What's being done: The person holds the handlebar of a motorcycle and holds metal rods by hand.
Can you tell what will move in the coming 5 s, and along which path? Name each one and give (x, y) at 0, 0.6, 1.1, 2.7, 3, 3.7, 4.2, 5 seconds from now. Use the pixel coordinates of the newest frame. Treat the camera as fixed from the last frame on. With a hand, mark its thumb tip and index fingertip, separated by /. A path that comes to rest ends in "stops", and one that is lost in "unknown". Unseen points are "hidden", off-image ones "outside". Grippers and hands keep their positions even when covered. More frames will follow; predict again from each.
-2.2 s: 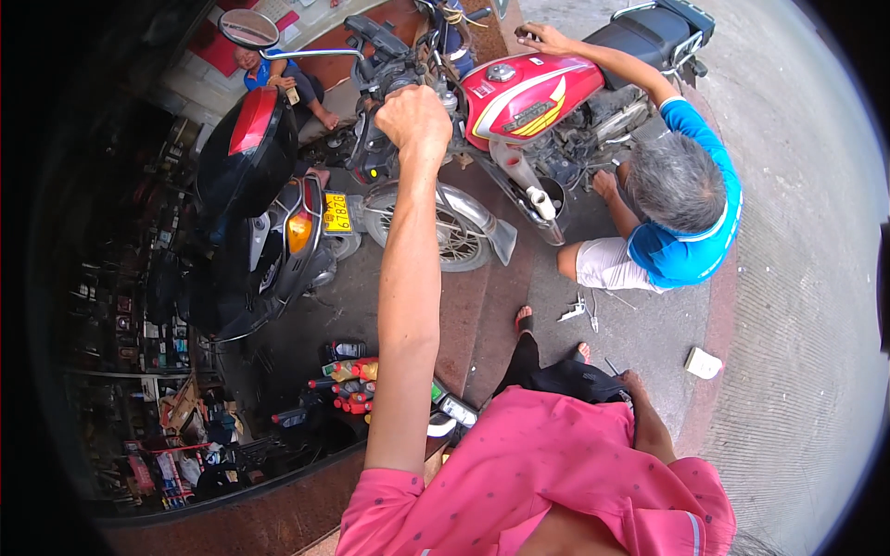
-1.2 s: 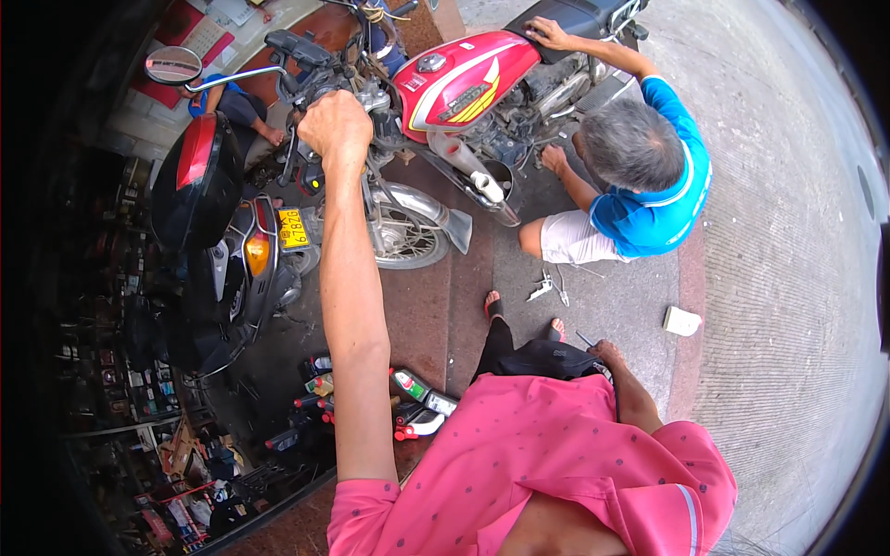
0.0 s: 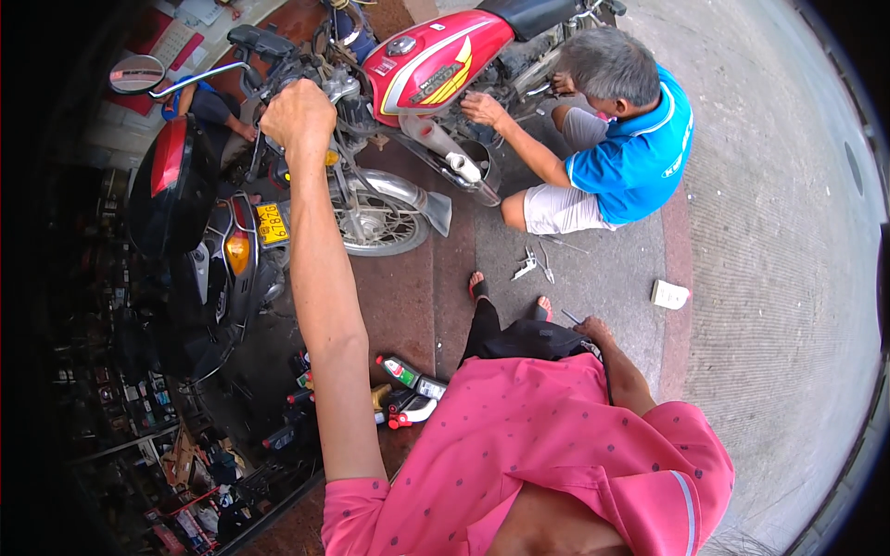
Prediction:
left hand: (309, 98)/(302, 102) (325, 108)/(326, 110) (325, 102)/(324, 105) (315, 101)/(312, 102) (312, 103)/(310, 103) (323, 99)/(323, 104) (325, 103)/(323, 105) (313, 102)/(307, 102)

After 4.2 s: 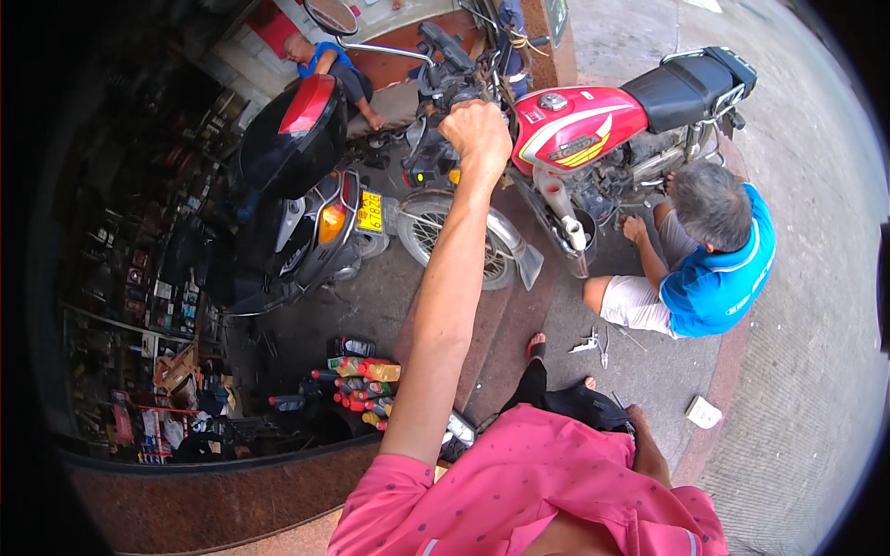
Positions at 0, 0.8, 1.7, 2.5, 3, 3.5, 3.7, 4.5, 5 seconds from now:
right hand: (618, 413)/(625, 415) (618, 415)/(620, 418) (618, 413)/(623, 415) (617, 407)/(625, 408) (611, 405)/(620, 407) (613, 400)/(623, 405) stops

